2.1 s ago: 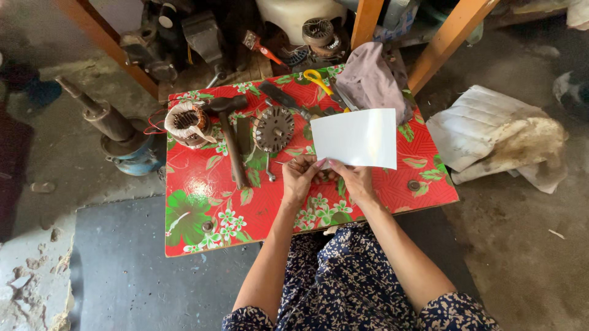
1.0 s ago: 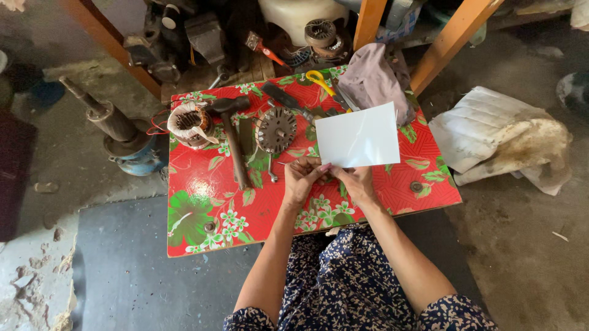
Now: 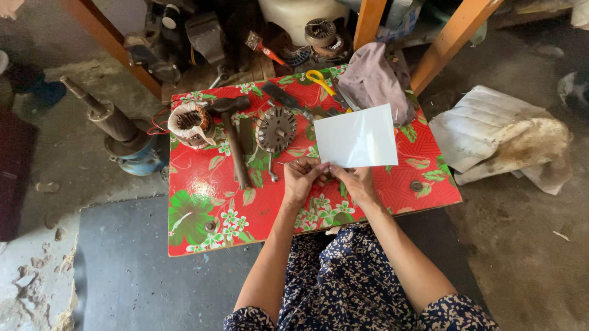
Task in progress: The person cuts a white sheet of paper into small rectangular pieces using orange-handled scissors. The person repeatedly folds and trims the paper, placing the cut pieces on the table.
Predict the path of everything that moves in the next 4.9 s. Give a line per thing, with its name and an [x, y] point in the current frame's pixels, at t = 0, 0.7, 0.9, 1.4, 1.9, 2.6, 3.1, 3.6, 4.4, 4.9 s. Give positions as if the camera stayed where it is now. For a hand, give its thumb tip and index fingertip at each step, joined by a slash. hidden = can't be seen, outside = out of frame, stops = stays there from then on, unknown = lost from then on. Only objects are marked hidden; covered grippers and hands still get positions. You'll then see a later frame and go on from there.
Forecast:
white paper sheet: [356, 137] [355, 135] [355, 133] [356, 133] [354, 135] [331, 122] [332, 122] [335, 122] stops
orange-handled scissors: [382, 131] [382, 131] [382, 131] [382, 131] [382, 131] [382, 131] [366, 144] [379, 197] [339, 191] [337, 188]
left hand: [323, 164]/[323, 165] [324, 164]/[322, 168] [325, 164]/[324, 168] [324, 163]/[323, 168] [327, 167]/[324, 169] [310, 157]/[309, 162] stops
right hand: [332, 167]/[335, 158] [331, 167]/[330, 162] [332, 167]/[333, 158] [332, 168]/[333, 159] [331, 167]/[332, 161] [356, 143]/[364, 137] [373, 159]/[382, 138] [394, 228]/[388, 199] [344, 204]/[347, 199] [340, 202]/[343, 197]

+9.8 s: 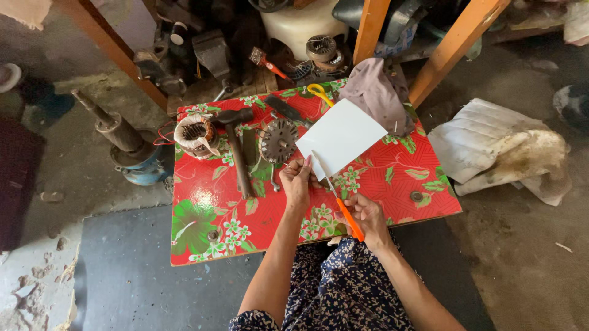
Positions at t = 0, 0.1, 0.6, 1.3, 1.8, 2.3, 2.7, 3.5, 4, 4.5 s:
white paper sheet: [341, 138] [337, 140] [340, 143] [343, 143] [342, 144] [345, 145] [345, 149] [348, 151] [347, 155] [350, 157]

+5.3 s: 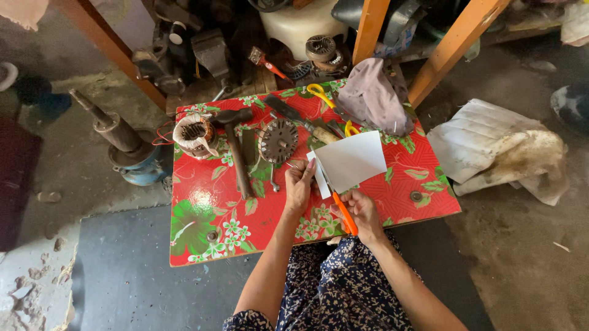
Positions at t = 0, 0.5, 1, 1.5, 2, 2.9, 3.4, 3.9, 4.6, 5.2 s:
white paper sheet: [351, 161] [381, 178] stops
orange-handled scissors: [335, 194] [344, 191] [370, 151] [369, 129] [370, 132] [369, 137] [368, 137] [374, 142] stops
narrow white paper strip: [319, 176] [316, 172] [311, 170] [315, 167] [319, 164] [324, 156] [316, 162] [296, 161] [314, 168] [323, 153]
left hand: [312, 162]/[317, 173] [307, 159]/[311, 170] [303, 158]/[307, 169] [307, 160]/[309, 167] [312, 161]/[312, 166] [317, 154]/[316, 160] [307, 160]/[307, 168] [302, 165]/[299, 169] [306, 163]/[305, 159] [316, 145]/[316, 142]
right hand: [337, 209]/[342, 202] [344, 205]/[349, 197] [381, 162]/[382, 147] [377, 146]/[375, 135] [373, 145]/[376, 139] [363, 147]/[371, 144] [367, 146]/[373, 141] [336, 156]/[340, 152] [323, 168]/[330, 165] [333, 166]/[334, 162]

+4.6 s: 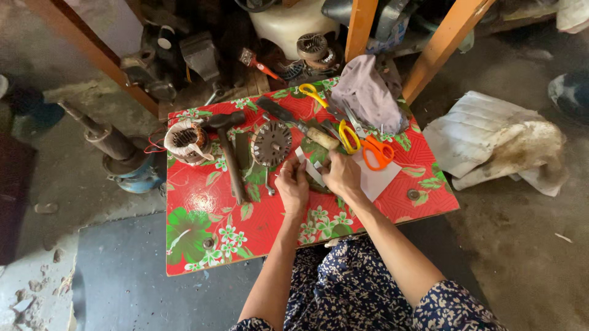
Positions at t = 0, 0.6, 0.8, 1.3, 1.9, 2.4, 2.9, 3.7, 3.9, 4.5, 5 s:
narrow white paper strip: [310, 168] [318, 152] [321, 152] [334, 143] [346, 152] stops
left hand: [302, 163]/[301, 160] [312, 144]/[311, 142] [315, 145]/[315, 142] [325, 163]/[324, 160] [324, 168]/[324, 163] [320, 165]/[322, 163] [321, 165]/[321, 165] [324, 169]/[323, 166] [323, 168]/[322, 164] stops
right hand: [319, 168]/[327, 164] [329, 165]/[330, 161] stops

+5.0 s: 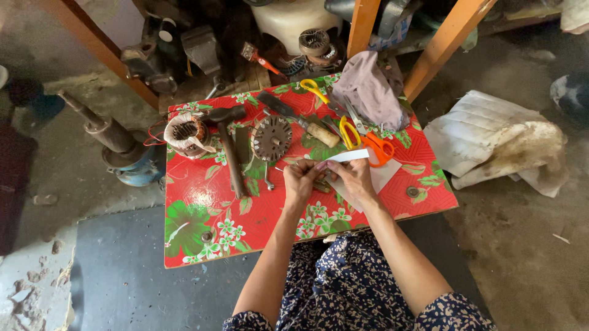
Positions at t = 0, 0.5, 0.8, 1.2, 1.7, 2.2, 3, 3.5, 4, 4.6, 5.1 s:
orange-handled scissors: [370, 139] [370, 139] [370, 139] [363, 137] [363, 138] [375, 147] [343, 194] [334, 188] [332, 187] [333, 189] [345, 183]
narrow white paper strip: [346, 156] [335, 155] [330, 151] [325, 146] [324, 146] [325, 146] [325, 147] [326, 147] [326, 147] [325, 149] [330, 155]
left hand: [322, 163]/[323, 165] [315, 161]/[316, 162] [308, 161]/[310, 163] [304, 158]/[306, 160] [304, 157]/[305, 161] [304, 157]/[306, 160] [304, 158]/[305, 160] stops
right hand: [328, 164]/[329, 162] [333, 163]/[332, 159] [339, 157]/[339, 154] [366, 150]/[369, 138] [365, 157]/[371, 144] [380, 164]/[388, 143] [343, 204]/[349, 203] [335, 197]/[340, 197] [332, 196]/[339, 197] [334, 198]/[340, 196] [343, 195]/[348, 188]

